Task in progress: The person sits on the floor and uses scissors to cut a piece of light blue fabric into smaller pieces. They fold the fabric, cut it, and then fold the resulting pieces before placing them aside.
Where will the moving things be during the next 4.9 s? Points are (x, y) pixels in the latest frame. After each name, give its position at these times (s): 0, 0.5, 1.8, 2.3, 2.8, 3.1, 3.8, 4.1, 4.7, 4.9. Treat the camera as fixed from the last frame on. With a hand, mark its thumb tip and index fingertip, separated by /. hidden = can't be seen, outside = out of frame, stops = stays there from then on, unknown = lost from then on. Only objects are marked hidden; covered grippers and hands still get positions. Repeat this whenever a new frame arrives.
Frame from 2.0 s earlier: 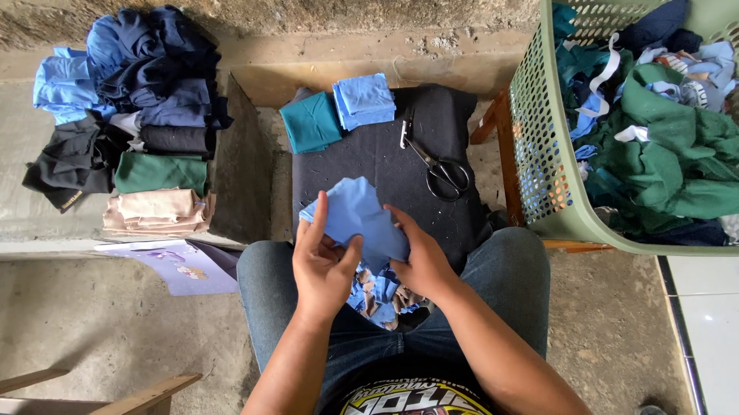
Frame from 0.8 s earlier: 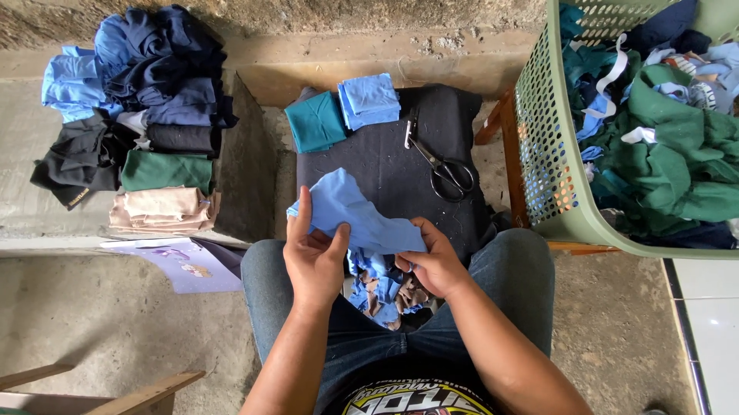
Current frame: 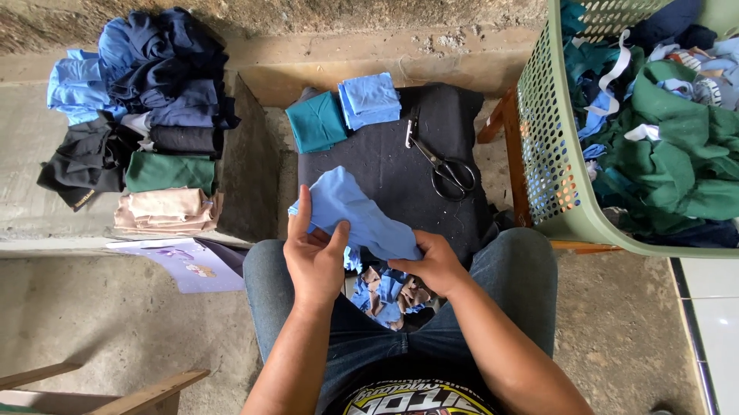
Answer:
light blue fabric strip: (358, 217) (355, 216) (380, 214) (383, 215) (382, 217) (385, 219) (365, 218) (362, 216) (364, 222) (373, 226)
left hand: (337, 230)/(299, 195) (340, 231)/(298, 196) (339, 231)/(347, 208) (353, 245)/(355, 210) (367, 246)/(356, 211) (362, 248)/(351, 208) (360, 241)/(331, 193) (354, 246)/(329, 191) (367, 252)/(330, 189) (379, 255)/(346, 188)
right hand: (390, 262)/(388, 238) (385, 260)/(388, 262) (395, 246)/(412, 184) (383, 248)/(415, 197) (394, 237)/(422, 190) (400, 235)/(426, 184) (387, 273)/(400, 209) (383, 269)/(381, 236) (384, 282)/(374, 238) (383, 274)/(372, 240)

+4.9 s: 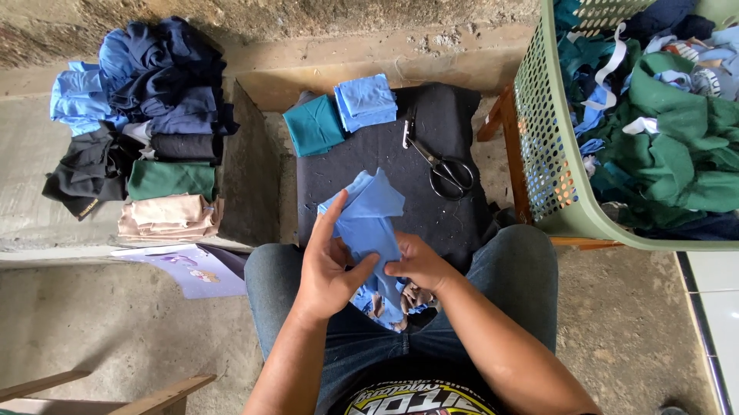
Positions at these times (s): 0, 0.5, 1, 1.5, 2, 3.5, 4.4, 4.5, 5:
light blue fabric strip: (369, 225) (357, 216) (340, 207) (347, 205) (379, 226) (367, 204) (374, 216) (376, 215) (385, 225)
left hand: (375, 254)/(340, 188) (365, 247)/(328, 184) (349, 234)/(293, 181) (352, 238)/(299, 176) (376, 263)/(374, 201) (359, 243)/(359, 192) (370, 236)/(351, 197) (369, 231)/(351, 195) (367, 224)/(368, 194)
right hand: (381, 273)/(370, 240) (380, 271)/(382, 225) (384, 269)/(386, 253) (390, 285)/(390, 264) (406, 228)/(399, 193) (387, 240)/(389, 237) (400, 226)/(384, 212) (393, 219)/(386, 216) (376, 248)/(384, 260)

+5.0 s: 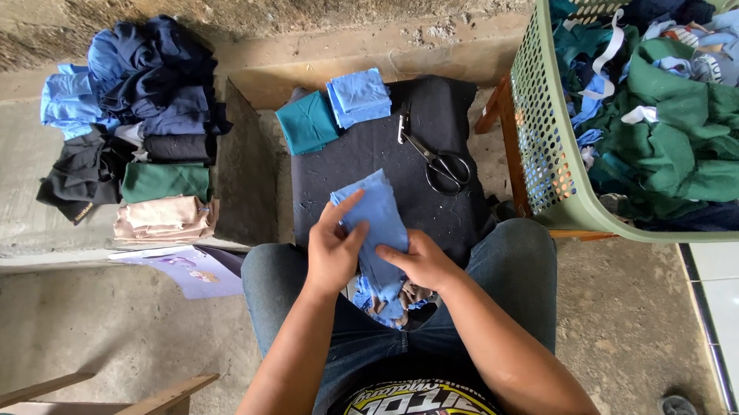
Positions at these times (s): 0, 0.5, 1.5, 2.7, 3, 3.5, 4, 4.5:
light blue fabric strip: (379, 225) (375, 181) (367, 195) (365, 135) (366, 169) (370, 172) (373, 179) (376, 180)
left hand: (361, 224)/(361, 194) (365, 155)/(349, 128) (371, 236)/(349, 230) (367, 206)/(364, 209) (357, 213)/(356, 220) (374, 222)/(373, 234) (392, 262)/(376, 266) (370, 244)/(368, 262)
right hand: (369, 249)/(378, 261) (375, 238)/(377, 246) (379, 271)/(391, 280) (353, 94)/(361, 86) (371, 172)/(385, 171) (374, 209)/(378, 219) (375, 233)/(388, 241) (376, 263)/(389, 273)

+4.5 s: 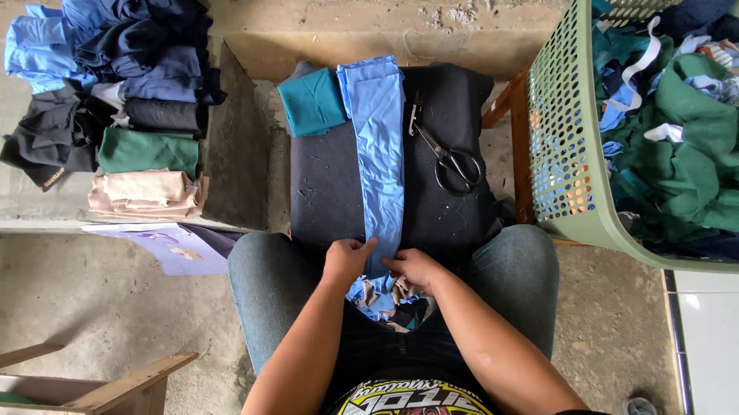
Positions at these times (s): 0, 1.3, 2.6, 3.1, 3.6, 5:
left hand: (371, 239)/(368, 258) (387, 268)/(386, 263) (383, 273)/(387, 269) (398, 263)/(392, 266) (390, 269)/(387, 275) (389, 285)/(382, 291)
right hand: (376, 260)/(387, 270) (396, 260)/(406, 250) (387, 275)/(403, 286) (393, 255)/(404, 259) (389, 249)/(396, 256) (398, 276)/(393, 270)

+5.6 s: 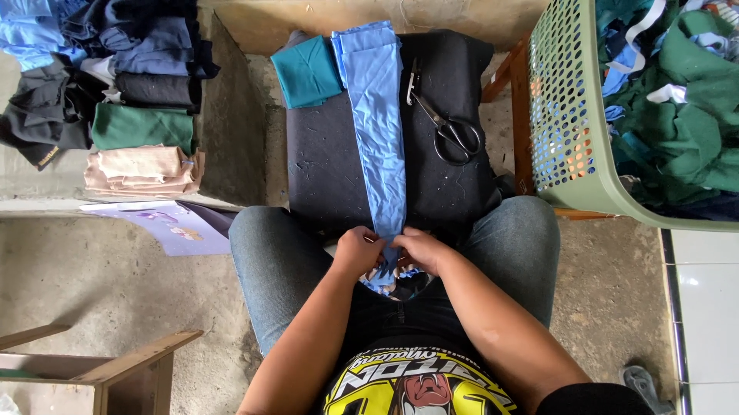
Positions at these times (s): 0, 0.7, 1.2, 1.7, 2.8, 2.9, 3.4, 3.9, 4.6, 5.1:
light blue fabric strip: (382, 150) (382, 150) (382, 152) (382, 154) (380, 172) (379, 172) (380, 179) (381, 172) stops
left hand: (384, 244)/(378, 242) (385, 248)/(380, 249) (386, 256)/(384, 255) (393, 222)/(387, 219) (378, 209)/(381, 204) (374, 205)/(379, 200) (390, 225)/(383, 204) (383, 216)/(365, 190) (383, 230)/(381, 204) (392, 242)/(393, 195)
right hand: (388, 244)/(388, 239) (384, 236)/(386, 233) (380, 238)/(386, 237) (382, 249)/(382, 244) (383, 246)/(382, 239) (381, 252)/(378, 243) (379, 271)/(377, 263) (386, 222)/(389, 228) (390, 218)/(395, 204) (389, 216)/(387, 214)

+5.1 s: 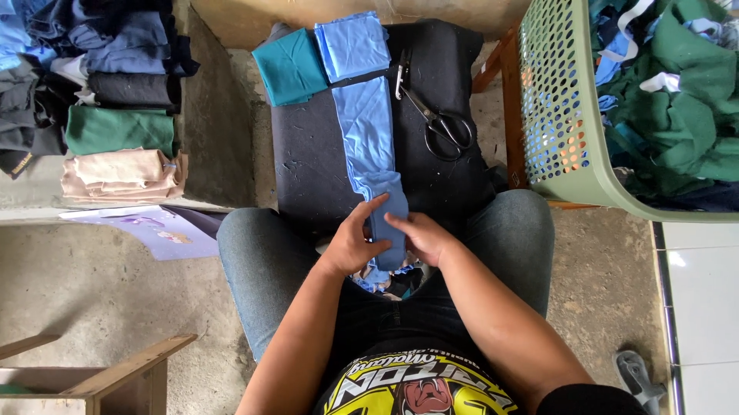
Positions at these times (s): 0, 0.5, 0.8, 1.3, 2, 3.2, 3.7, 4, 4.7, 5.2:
large black scissors: (433, 120) (433, 120) (433, 120) (432, 119) (431, 118) (430, 242) (424, 250) (415, 249) (401, 253) (404, 256)
left hand: (386, 242)/(385, 194) (386, 243)/(385, 193) (384, 242)/(381, 191) (391, 233)/(387, 198) (384, 236)/(384, 221) (371, 242)/(372, 213) (372, 249)/(381, 217) (369, 248)/(379, 215) (369, 253)/(380, 222) (369, 257)/(381, 224)
right hand: (381, 216)/(380, 213) (380, 224)/(380, 222) (381, 220)/(382, 218) (382, 206)/(390, 208) (437, 143)/(441, 129) (444, 266)/(441, 257) (428, 277)/(404, 242) (424, 281)/(397, 248) (393, 278)/(387, 257) (392, 276)/(390, 263)

